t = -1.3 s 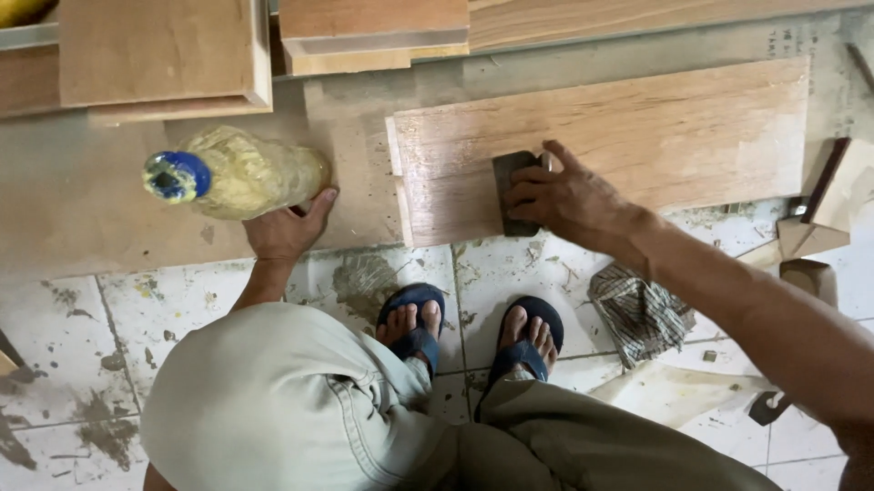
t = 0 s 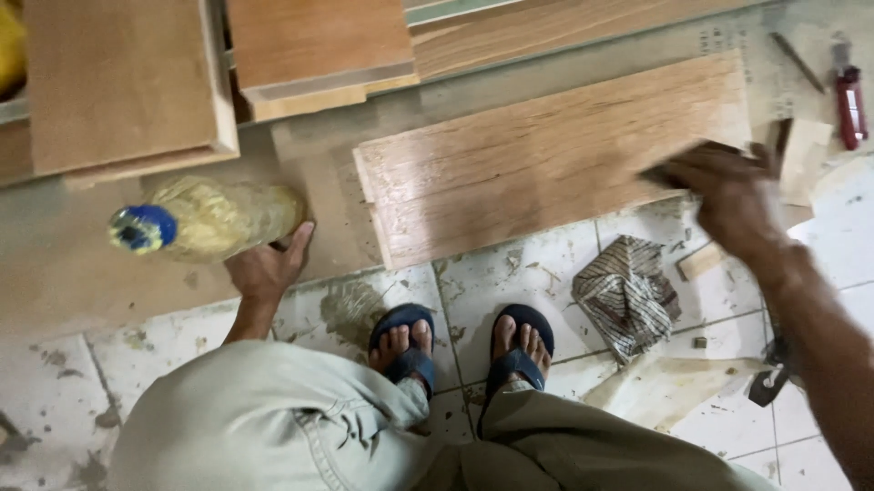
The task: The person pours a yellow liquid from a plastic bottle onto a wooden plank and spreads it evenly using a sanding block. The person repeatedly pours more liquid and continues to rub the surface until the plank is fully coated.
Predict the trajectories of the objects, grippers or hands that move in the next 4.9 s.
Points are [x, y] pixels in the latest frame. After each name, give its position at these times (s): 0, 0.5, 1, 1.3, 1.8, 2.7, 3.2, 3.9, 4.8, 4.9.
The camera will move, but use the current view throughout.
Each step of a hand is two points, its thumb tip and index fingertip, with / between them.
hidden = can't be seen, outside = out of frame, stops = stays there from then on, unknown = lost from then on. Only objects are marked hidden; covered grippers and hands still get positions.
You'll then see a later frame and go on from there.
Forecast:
dark flat spreader block: [679, 168] [439, 150] [644, 110] [688, 143] [714, 179] [715, 169] [684, 176] [532, 216] [448, 251] [475, 234]
left hand: [308, 228]/[247, 214] [309, 235]/[261, 207] [301, 223]/[267, 259] [307, 223]/[252, 217] [305, 222]/[264, 226] [307, 222]/[236, 209] [308, 224]/[234, 208] [304, 223]/[236, 229] [306, 222]/[245, 219] [305, 223]/[256, 227]
right hand: [702, 184]/[648, 170] [437, 179]/[435, 181] [637, 142]/[620, 143] [718, 148]/[677, 144] [739, 188]/[696, 174] [721, 161]/[713, 177] [691, 165]/[689, 180] [544, 212]/[545, 203] [459, 252]/[443, 248] [484, 248]/[464, 240]

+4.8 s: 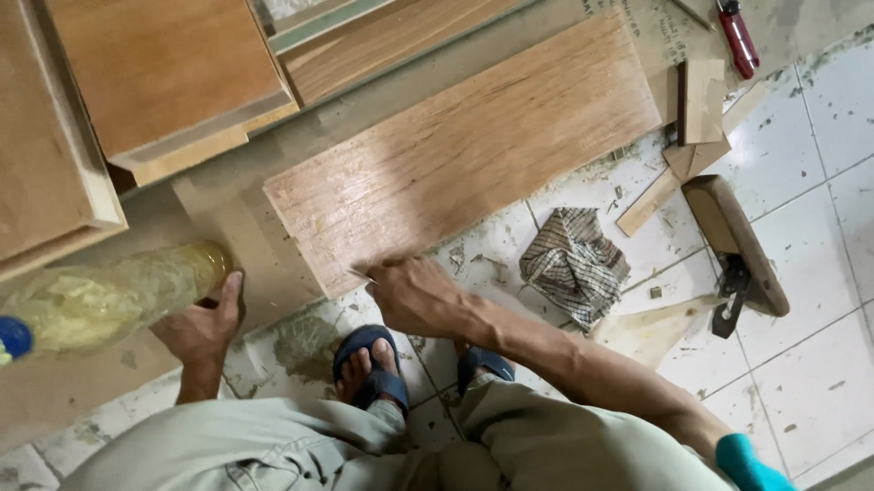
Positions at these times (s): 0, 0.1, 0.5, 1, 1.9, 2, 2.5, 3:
dark flat spreader block: [374, 273] [396, 250] [532, 214] [475, 211] [391, 134] [320, 160] [376, 332] [570, 250]
left hand: [236, 271]/[172, 282] [235, 273]/[185, 289] [237, 269]/[197, 291] [236, 272]/[171, 279] [237, 279]/[181, 265] [238, 287]/[186, 276] [242, 287]/[191, 282] [269, 332]/[243, 326]
right hand: [383, 273]/[370, 270] [407, 263]/[387, 259] [551, 207]/[547, 223] [487, 208]/[470, 192] [399, 144]/[412, 131] [340, 176]/[350, 161] [372, 330]/[370, 296] [585, 261]/[579, 247]

